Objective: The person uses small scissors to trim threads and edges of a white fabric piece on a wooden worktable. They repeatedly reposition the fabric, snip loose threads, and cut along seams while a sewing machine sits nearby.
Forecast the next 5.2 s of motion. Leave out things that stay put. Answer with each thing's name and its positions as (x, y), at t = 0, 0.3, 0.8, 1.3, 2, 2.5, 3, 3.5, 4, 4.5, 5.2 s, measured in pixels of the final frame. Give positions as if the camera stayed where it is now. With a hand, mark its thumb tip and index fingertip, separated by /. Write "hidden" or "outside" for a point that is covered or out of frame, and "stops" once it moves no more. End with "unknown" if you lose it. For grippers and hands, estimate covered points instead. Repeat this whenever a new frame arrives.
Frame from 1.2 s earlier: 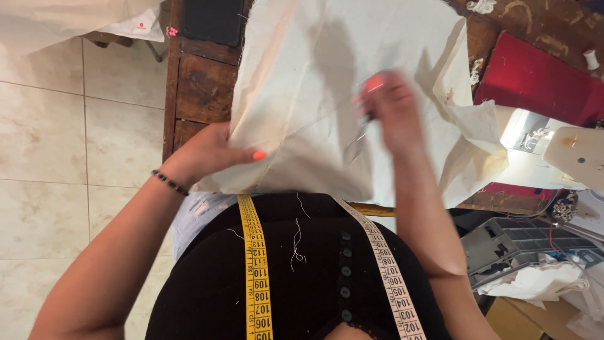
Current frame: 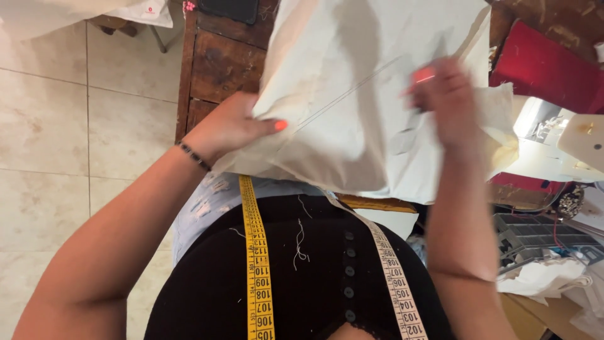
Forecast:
white fabric piece: (373, 85) (381, 88) (376, 86) (353, 78) (398, 122) (398, 122) (398, 122) (398, 122) (398, 122) (399, 124) (406, 121)
small metal scissors: (416, 113) (533, 91) (320, 132) (327, 107) (406, 145) (374, 135) (525, 80) (316, 140) (320, 135) (321, 133) (321, 142)
left hand: (287, 128)/(284, 119) (301, 105)/(298, 98) (277, 112)/(270, 104) (277, 168)/(266, 123) (296, 164)/(298, 108) (288, 165)/(290, 103) (274, 167)/(269, 109) (273, 149)/(260, 145) (239, 147)/(233, 145) (275, 144)/(266, 145) (276, 141)/(267, 140)
right hand: (419, 78)/(423, 80) (562, 64)/(546, 71) (305, 126)/(298, 121) (307, 87)/(303, 90) (417, 118)/(396, 142) (341, 135)/(366, 141) (497, 70)/(556, 53) (290, 151)/(305, 129) (296, 142)/(311, 127) (297, 141)/(313, 123) (303, 143)/(310, 129)

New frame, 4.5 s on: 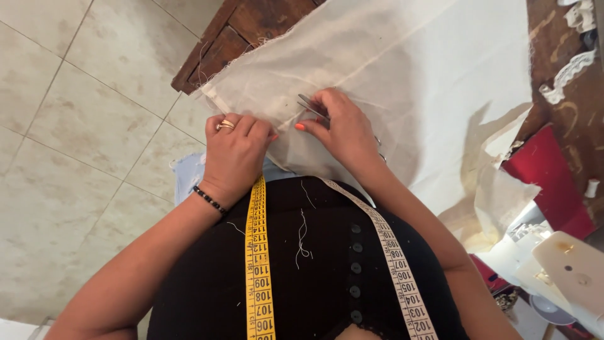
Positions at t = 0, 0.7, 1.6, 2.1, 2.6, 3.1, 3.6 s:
white fabric piece: (406, 94) (415, 90) (415, 88) (417, 91) (406, 95) (403, 97) (425, 98)
small metal scissors: (323, 114) (323, 125) (321, 131) (332, 130) (310, 130) (309, 122) (377, 111)
left hand: (274, 133)/(265, 134) (275, 130)/(265, 129) (280, 136)/(271, 126) (270, 115)/(264, 113) (260, 138)/(247, 116) (269, 141)/(261, 123) (267, 113)/(262, 114)
right hand: (297, 126)/(313, 105) (302, 129)/(309, 112) (300, 131)/(302, 116) (306, 130)/(315, 116) (275, 131)/(281, 134) (285, 128)/(292, 116) (349, 109)/(356, 105)

